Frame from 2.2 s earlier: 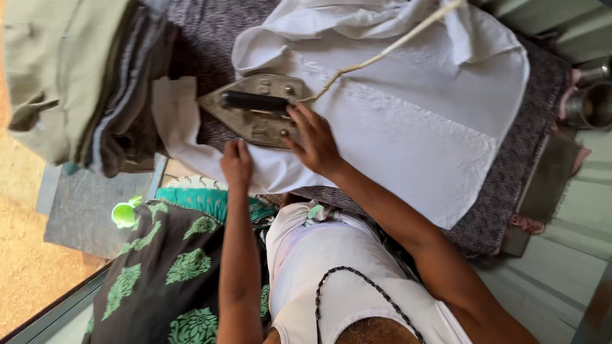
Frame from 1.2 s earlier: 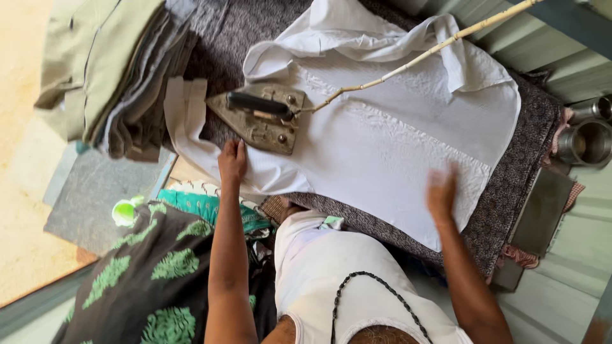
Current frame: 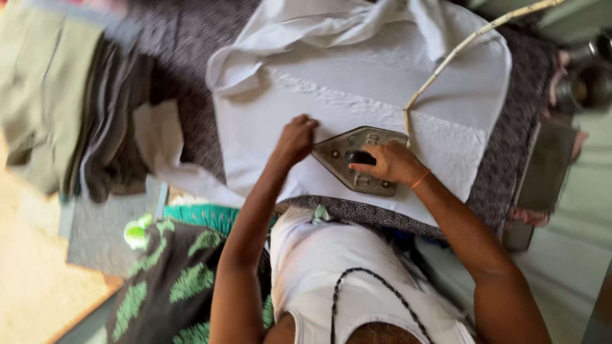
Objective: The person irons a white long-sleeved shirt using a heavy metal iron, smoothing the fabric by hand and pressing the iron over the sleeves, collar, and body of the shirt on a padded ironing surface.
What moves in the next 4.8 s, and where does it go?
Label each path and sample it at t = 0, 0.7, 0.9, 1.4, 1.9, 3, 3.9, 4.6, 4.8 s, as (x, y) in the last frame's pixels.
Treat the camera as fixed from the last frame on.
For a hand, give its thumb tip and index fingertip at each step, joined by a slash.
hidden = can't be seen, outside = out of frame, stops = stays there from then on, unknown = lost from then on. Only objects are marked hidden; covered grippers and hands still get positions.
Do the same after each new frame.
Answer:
heavy metal iron with black handle: (364, 160) (352, 128) (350, 133) (355, 126) (327, 110) (297, 84) (287, 75) (293, 73) (299, 73)
white long-sleeved shirt: (354, 103) (354, 103) (354, 103) (354, 103) (358, 79) (362, 90) stops
left hand: (310, 126)/(317, 124) (287, 107)/(288, 103) (271, 89)/(271, 70) (284, 89)/(289, 70) (251, 52)/(245, 52) (244, 74)/(230, 60) (219, 42)/(199, 30) (251, 101)/(227, 87) (247, 93)/(216, 80)
right hand: (352, 172)/(356, 153) (347, 115)/(359, 114) (347, 123)/(360, 125) (360, 106)/(364, 125) (323, 90)/(335, 104) (278, 54)/(295, 62) (273, 52)/(284, 40) (288, 50)/(298, 34) (328, 128)/(337, 104)

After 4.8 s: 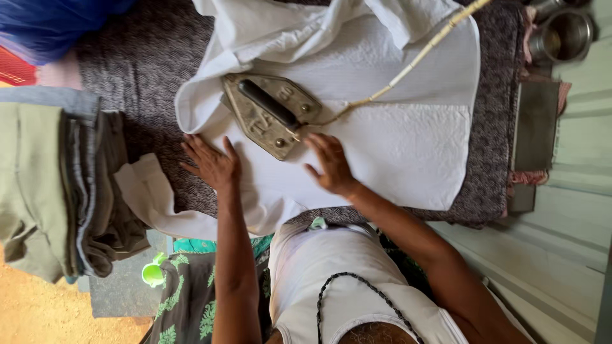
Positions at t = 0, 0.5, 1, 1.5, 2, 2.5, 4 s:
heavy metal iron with black handle: (271, 112) (271, 112) (261, 115) (330, 165) (372, 150) (375, 139) (430, 161)
left hand: (225, 138)/(192, 133) (230, 140)/(196, 138) (229, 138)/(193, 133) (231, 136)/(197, 129) (235, 139)/(200, 134) (392, 178)/(385, 130) (354, 172)/(322, 164)
right hand: (310, 158)/(313, 135) (397, 131)/(412, 112) (256, 106)/(250, 76) (325, 173)/(317, 152) (379, 142)/(381, 145) (387, 129)/(383, 125) (444, 158)/(436, 157)

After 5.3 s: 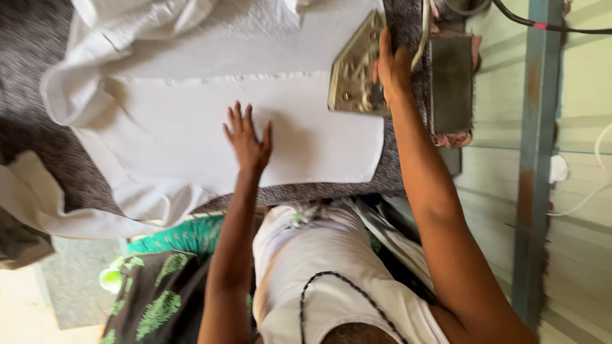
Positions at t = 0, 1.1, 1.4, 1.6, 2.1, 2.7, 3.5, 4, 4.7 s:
heavy metal iron with black handle: (363, 71) (345, 181) (305, 183) (266, 179) (230, 170) (239, 174) (364, 179) (422, 184) (438, 146)
white long-sleeved shirt: (229, 88) (228, 107) (234, 111) (233, 107) (230, 107) (230, 118) stops
left hand: (269, 122)/(249, 106) (205, 206)/(214, 212) (202, 207)/(213, 211) (200, 209)/(212, 211) (201, 209)/(212, 211) (243, 257)/(241, 256) (246, 169)/(218, 158) (239, 179)/(211, 171) (326, 194)/(334, 191)
right hand: (383, 31)/(381, 54) (343, 207)/(346, 188) (282, 209)/(297, 194) (229, 212)/(250, 194) (346, 176)/(357, 149) (207, 187)/(203, 170) (362, 172)/(370, 186) (458, 172)/(438, 186) (447, 124)/(455, 119)

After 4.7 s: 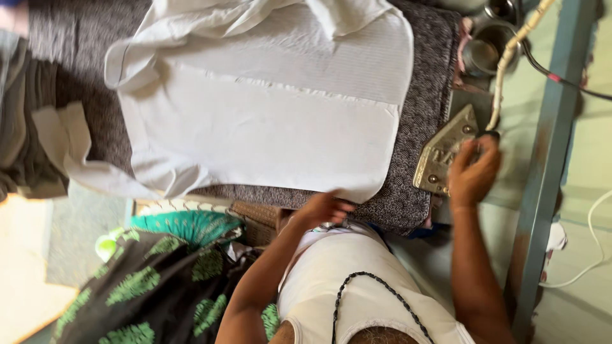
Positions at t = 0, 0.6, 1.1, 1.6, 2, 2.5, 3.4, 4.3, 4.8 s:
heavy metal iron with black handle: (451, 155) (469, 144) stops
white long-sleeved shirt: (263, 94) (261, 90) (291, 87) (300, 96) (294, 123) (292, 123) (285, 126) (286, 101) (292, 100)
left hand: (334, 190)/(342, 191) (202, 157)/(208, 155) (171, 107)/(161, 115) (156, 123)/(163, 138) (155, 136)/(167, 140) (146, 156)/(146, 160) (148, 157)/(149, 167) (240, 110)/(234, 96) (239, 66)/(224, 57)
right hand: (465, 142)/(475, 141) (373, 162)/(377, 173) (456, 89)/(481, 94) (424, 180)/(427, 184) (403, 212)/(407, 211) (405, 198)/(408, 199) (403, 208)/(404, 211) (393, 115)/(396, 109) (404, 65)/(403, 67)

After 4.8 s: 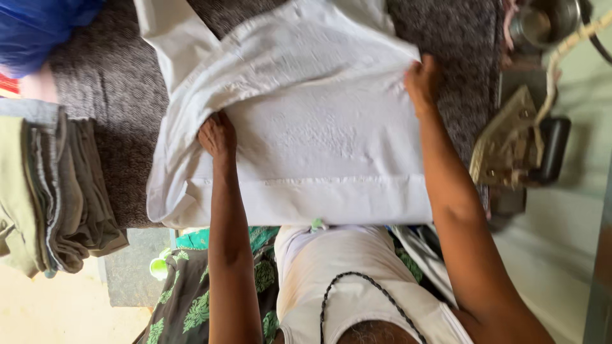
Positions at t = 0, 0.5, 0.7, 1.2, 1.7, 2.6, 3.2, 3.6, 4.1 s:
white long-sleeved shirt: (292, 124) (293, 124) (289, 126) (289, 126) (289, 126) (248, 132) (279, 136) (272, 143) (265, 155)
left hand: (227, 109)/(208, 103) (213, 104)/(189, 105) (246, 120)/(214, 110) (285, 145)/(269, 136) (241, 206)/(241, 198) (131, 187)/(105, 179) (198, 190)/(188, 180) (173, 210)/(169, 203) (153, 208)/(144, 204)
right hand: (410, 60)/(409, 62) (426, 68)/(424, 69) (368, 104)/(372, 96) (398, 143)/(410, 119) (395, 162)/(407, 141) (140, 170)/(145, 161) (276, 58)/(294, 47) (358, 69)/(365, 70) (391, 178)/(395, 176)

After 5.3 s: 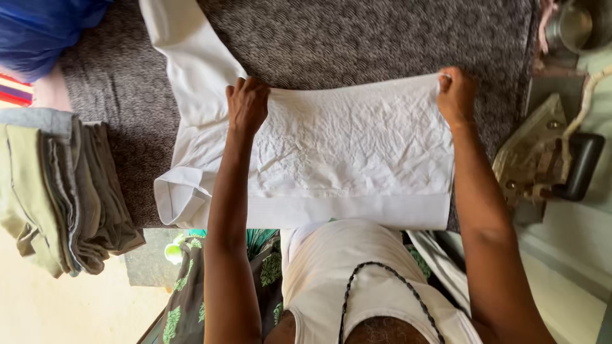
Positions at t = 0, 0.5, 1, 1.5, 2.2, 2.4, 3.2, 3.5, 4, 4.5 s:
heavy metal iron with black handle: (545, 159) (545, 159) (545, 159) (545, 159) (545, 159) (549, 141) (498, 160) (468, 202) (439, 162) (459, 76)
white long-sleeved shirt: (306, 148) (318, 149) stops
left hand: (267, 91)/(269, 90) (322, 125)/(311, 100) (363, 173)/(351, 145) (370, 175)/(357, 146) (385, 175)/(363, 150) (386, 182)/(362, 158) (398, 180)/(370, 151) (388, 149)/(378, 136) (441, 92)/(447, 83) (426, 174)/(423, 166)
right hand: (440, 78)/(441, 76) (399, 110)/(405, 101) (393, 151)/(403, 135) (395, 143)/(408, 117) (541, 199)/(559, 184) (595, 153)/(609, 140) (551, 142)/(527, 155) (482, 209)/(480, 213) (444, 156)/(459, 160) (476, 52)/(484, 62)

